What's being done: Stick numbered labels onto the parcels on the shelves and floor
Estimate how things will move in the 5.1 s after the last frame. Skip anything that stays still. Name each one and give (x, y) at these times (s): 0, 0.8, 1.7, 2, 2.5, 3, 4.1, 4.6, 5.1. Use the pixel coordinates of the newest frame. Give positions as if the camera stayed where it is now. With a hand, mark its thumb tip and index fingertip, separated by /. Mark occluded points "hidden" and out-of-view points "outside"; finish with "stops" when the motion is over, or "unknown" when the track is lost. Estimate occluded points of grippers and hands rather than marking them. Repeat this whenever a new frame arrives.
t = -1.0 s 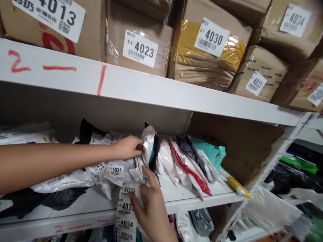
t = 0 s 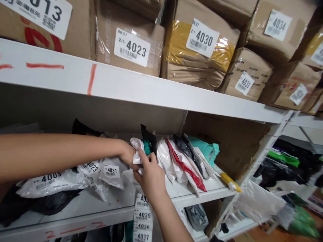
strip of numbered labels: (143, 218) (147, 224) (124, 204) (119, 208) (124, 213) (137, 201) (150, 192) (148, 193) (136, 203)
white mailer 4032: (134, 165) (129, 168) (125, 154) (124, 150) (123, 148) (123, 169) (115, 178) stops
left hand: (135, 168)/(136, 167) (126, 161)/(129, 161) unknown
right hand: (141, 170)/(139, 150) (143, 174)/(140, 158) (131, 176)/(127, 184) (127, 166)/(126, 180) (128, 170)/(125, 179) (148, 172)/(142, 172) (162, 171)/(150, 164) (153, 170)/(145, 171) (134, 176)/(135, 185)

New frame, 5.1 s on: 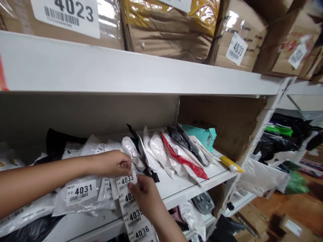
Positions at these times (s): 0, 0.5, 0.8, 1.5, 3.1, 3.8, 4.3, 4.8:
strip of numbered labels: (133, 212) (132, 210) (136, 216) (133, 215) (136, 205) (136, 201) (144, 185) hidden
white mailer 4034: (131, 151) (131, 151) (131, 151) (131, 151) (121, 155) (116, 183) stops
dark green mailer: (136, 154) (136, 154) (136, 154) (136, 154) (136, 154) (139, 158) (142, 161) (143, 154)
flat black mailer: (141, 151) (141, 151) (141, 151) (141, 151) (141, 151) (144, 146) (149, 142) hidden
left hand: (133, 173)/(127, 174) (132, 171)/(123, 177) (123, 172)/(122, 177) (126, 171)/(124, 175) (125, 166)/(125, 169) (137, 167)/(137, 168) (132, 182)/(133, 186) (136, 174)/(134, 182)
right hand: (127, 182)/(131, 191) (128, 177)/(129, 183) (127, 172)/(136, 189) (128, 173)/(133, 185) (131, 165)/(138, 178) (136, 186)/(148, 193) (148, 184)/(154, 193) unknown

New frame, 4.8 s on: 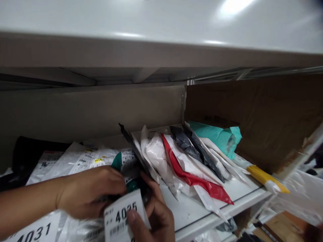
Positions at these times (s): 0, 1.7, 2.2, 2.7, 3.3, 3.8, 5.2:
strip of numbered labels: hidden (117, 239) outside (104, 238) (111, 238) (123, 236) hidden
dark green mailer: (126, 175) hidden (132, 197) stops
flat black mailer: hidden (128, 160) (127, 157) (114, 166) (116, 170) (119, 169) (112, 180)

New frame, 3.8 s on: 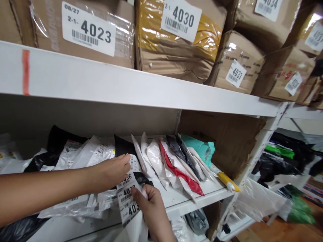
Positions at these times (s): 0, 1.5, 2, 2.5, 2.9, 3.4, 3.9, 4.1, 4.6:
strip of numbered labels: (130, 203) hidden outside outside (146, 189) (136, 184) (146, 180) (148, 180) (144, 192)
flat black mailer: (129, 160) (124, 164) stops
white mailer 4037: (141, 159) hidden (147, 163) (139, 166) (136, 158) (137, 160) (132, 155) (132, 155) (133, 159)

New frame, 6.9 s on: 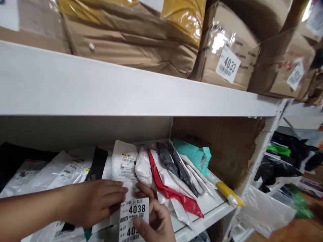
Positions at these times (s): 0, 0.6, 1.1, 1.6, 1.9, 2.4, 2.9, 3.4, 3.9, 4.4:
strip of numbered labels: (133, 219) (127, 240) outside outside outside (132, 231) outside outside outside outside
white mailer 4038: (124, 168) (122, 169) (123, 166) (125, 181) (121, 177) stops
white mailer 4039: (143, 168) (143, 168) (143, 168) (143, 168) (142, 167) (140, 168) (140, 171) (139, 184) (138, 164) (138, 164)
flat white mailer: (163, 198) (163, 198) (163, 198) (163, 198) (163, 198) (163, 198) (163, 198) (168, 188) (156, 188) (152, 191)
left hand: (117, 206)/(124, 206) (133, 187)/(128, 190) (133, 189)/(126, 187) (130, 184)/(130, 173) (138, 171)/(134, 176) (143, 182)/(137, 183) (143, 176)/(140, 173) (149, 181)/(169, 182) (166, 190)/(165, 192) (165, 189)/(166, 184)
right hand: (135, 221)/(143, 219) (131, 197)/(124, 199) (126, 197)/(130, 212) (138, 222)/(153, 239) (148, 206)/(143, 200) (144, 191)/(141, 196) (144, 212)/(153, 225) (167, 224)/outside (172, 207)/(166, 213) (170, 207)/(164, 207)

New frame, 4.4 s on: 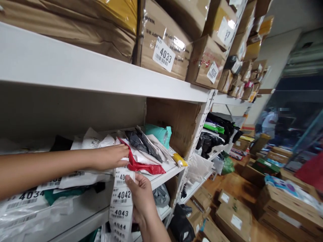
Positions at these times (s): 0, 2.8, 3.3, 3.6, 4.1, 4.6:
strip of numbered labels: (122, 205) (136, 198) (135, 195) (136, 193) (129, 198) (133, 191)
flat white mailer: (117, 165) (131, 172) (130, 173) (129, 173) (127, 173) hidden
red mailer: (143, 165) (143, 162) (144, 157) (145, 158) (143, 169) (138, 165)
left hand: (130, 162)/(132, 159) (131, 159)/(132, 162) (135, 165)/(133, 169) unknown
right hand: (128, 170)/(126, 173) (140, 195)/(143, 192) (147, 184)/(147, 190) (143, 182)/(147, 187) (137, 203)/(139, 202) (140, 195)/(139, 193)

